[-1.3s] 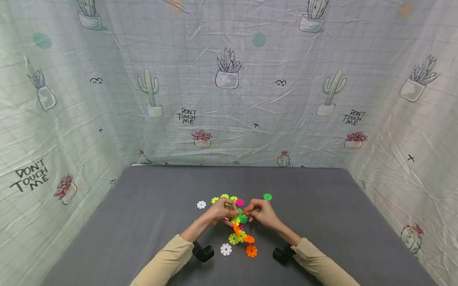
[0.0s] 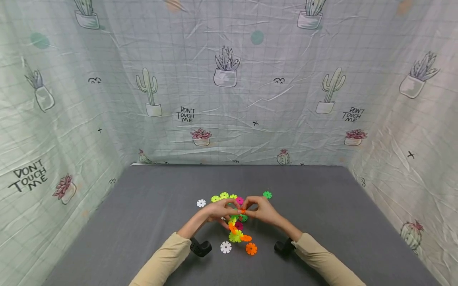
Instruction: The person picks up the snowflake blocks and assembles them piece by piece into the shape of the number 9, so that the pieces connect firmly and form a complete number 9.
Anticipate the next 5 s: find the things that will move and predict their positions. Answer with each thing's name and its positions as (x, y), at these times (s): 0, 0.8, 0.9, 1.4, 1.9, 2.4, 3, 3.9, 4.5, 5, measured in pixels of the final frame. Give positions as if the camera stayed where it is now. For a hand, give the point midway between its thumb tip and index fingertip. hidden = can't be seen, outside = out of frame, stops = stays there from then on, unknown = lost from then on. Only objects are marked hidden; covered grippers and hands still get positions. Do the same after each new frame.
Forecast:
orange snowflake block: (243, 211) (233, 208) (232, 208) (233, 208) (235, 210) (236, 211) (236, 210) (236, 210) (235, 210) (234, 214)
left hand: (240, 213) (230, 210) (230, 210) (230, 211) (232, 212) (233, 212) (233, 211) (235, 211) (234, 210) (234, 216)

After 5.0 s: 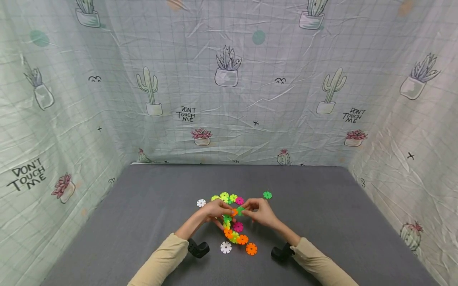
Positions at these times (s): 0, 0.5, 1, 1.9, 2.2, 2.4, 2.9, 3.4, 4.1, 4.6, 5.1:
orange snowflake block: (234, 212) (235, 213) (233, 213) (224, 211) (224, 211) (225, 211) (226, 211) (226, 212) (226, 213) stops
green snowflake block: (240, 211) (240, 209) (239, 209) (230, 206) (230, 206) (232, 206) (232, 207) (233, 208) (233, 209) stops
pink snowflake block: (238, 227) (238, 227) (238, 227) (238, 227) (238, 227) (237, 226) (239, 221) (240, 214) (240, 204) (240, 205) (239, 208)
right hand: (240, 212) (239, 210) (239, 207) (236, 224) (236, 226) (237, 227) (238, 223) (239, 215) (240, 207) (238, 209) (237, 209)

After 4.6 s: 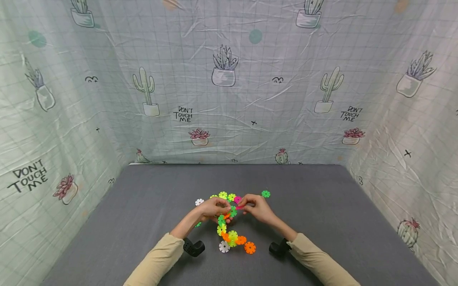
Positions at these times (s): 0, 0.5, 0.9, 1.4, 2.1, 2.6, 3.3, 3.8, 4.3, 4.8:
orange snowflake block: (227, 216) (227, 216) (227, 218) (225, 219) (218, 214) (218, 217) (219, 218) (221, 218) stops
green snowflake block: (233, 211) (232, 212) (232, 212) (228, 210) (222, 209) (221, 210) (222, 211) (224, 211) stops
pink snowflake block: (240, 205) (239, 208) (237, 206) (234, 204) (225, 202) (226, 203) (226, 204) (229, 205) stops
orange snowflake block: (250, 248) (250, 248) (250, 248) (250, 248) (249, 247) (251, 242) (244, 210) (242, 202) stops
left hand: (231, 212) (230, 212) (231, 211) (232, 210) (223, 203) (224, 206) (225, 202) (228, 204) stops
right hand: (238, 209) (236, 209) (236, 206) (236, 206) (246, 248) (249, 244) (242, 211) (239, 203) stops

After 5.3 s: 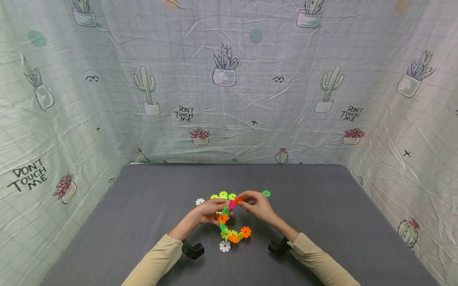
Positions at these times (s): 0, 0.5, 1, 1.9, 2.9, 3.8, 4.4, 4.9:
green snowflake block: (266, 194) (266, 194) (266, 194) (266, 194) hidden (266, 192) (260, 194) (248, 198)
right hand: (236, 202) (236, 203) (236, 202) (236, 199) (257, 191) (263, 194) (257, 195) (247, 201)

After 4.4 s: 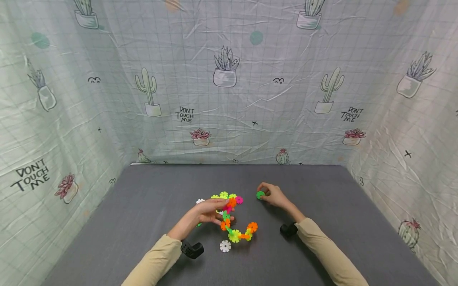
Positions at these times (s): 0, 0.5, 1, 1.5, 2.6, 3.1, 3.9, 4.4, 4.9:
multicolored snowflake block chain: (229, 230) (229, 230) (230, 230) (227, 233) (219, 222) (219, 223) (222, 223) (233, 236) (231, 236)
orange snowflake block: (225, 225) (226, 225) (227, 225) (225, 227) (216, 217) (217, 218) (217, 221) (232, 235) (230, 235)
green snowflake block: (226, 216) (227, 216) (229, 217) (226, 220) (222, 212) (222, 214) (221, 215) (229, 226) (227, 227)
pink snowflake block: (228, 209) (229, 209) (231, 210) (229, 213) hidden hidden hidden (228, 218) (226, 219)
green snowflake block: (260, 195) (248, 199) (244, 202) (242, 205) (240, 198) (241, 201) (236, 205) stops
right hand: (257, 196) (247, 201) (242, 204) (240, 206) (240, 202) (239, 204) (235, 207) (235, 206) (239, 197)

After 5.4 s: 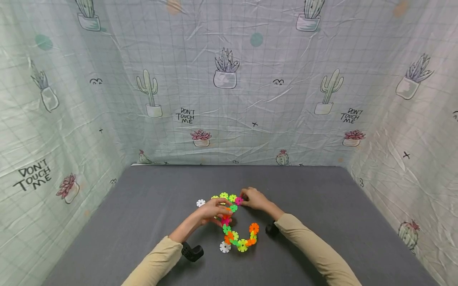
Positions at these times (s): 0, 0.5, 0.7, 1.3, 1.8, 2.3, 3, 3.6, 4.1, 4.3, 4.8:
multicolored snowflake block chain: (230, 238) (230, 237) (232, 236) (234, 235) (232, 236) (229, 235) (232, 240) (224, 246) (228, 244) (229, 242) (232, 236)
orange snowflake block: (229, 238) (229, 237) (231, 236) (232, 234) (231, 234) (227, 234) (231, 241) (223, 245) (226, 244) (229, 242) (232, 236)
green snowflake block: (227, 229) (226, 229) (227, 229) (229, 225) (228, 226) (225, 226) (227, 233) (218, 237) (222, 236) (224, 234) (225, 229)
pink snowflake block: (226, 221) (224, 222) (225, 221) (227, 218) (226, 219) (224, 218) (225, 226) (217, 229) (219, 229) (220, 228) (222, 224)
orange snowflake block: (228, 212) (224, 215) (224, 213) (226, 209) (226, 209) (224, 209) (223, 219) (215, 221) (218, 220) (219, 219) (219, 216)
green snowflake block: (233, 208) (231, 206) (230, 205) (232, 205) (232, 206) (230, 205) (227, 211) (223, 217) (224, 215) (224, 213) (225, 210)
pink snowflake block: (239, 201) (240, 202) (241, 202) (240, 203) (240, 205) (237, 205) (235, 208) (228, 211) (231, 210) (230, 209) (229, 206)
brown snowflake block: hidden (232, 222) (232, 222) hidden hidden hidden hidden (237, 214) (239, 210) (238, 209) (238, 206)
right hand: (238, 202) (239, 203) (239, 204) (237, 204) (238, 204) (236, 206) (234, 205) (231, 223) (233, 216) (237, 210) (238, 207)

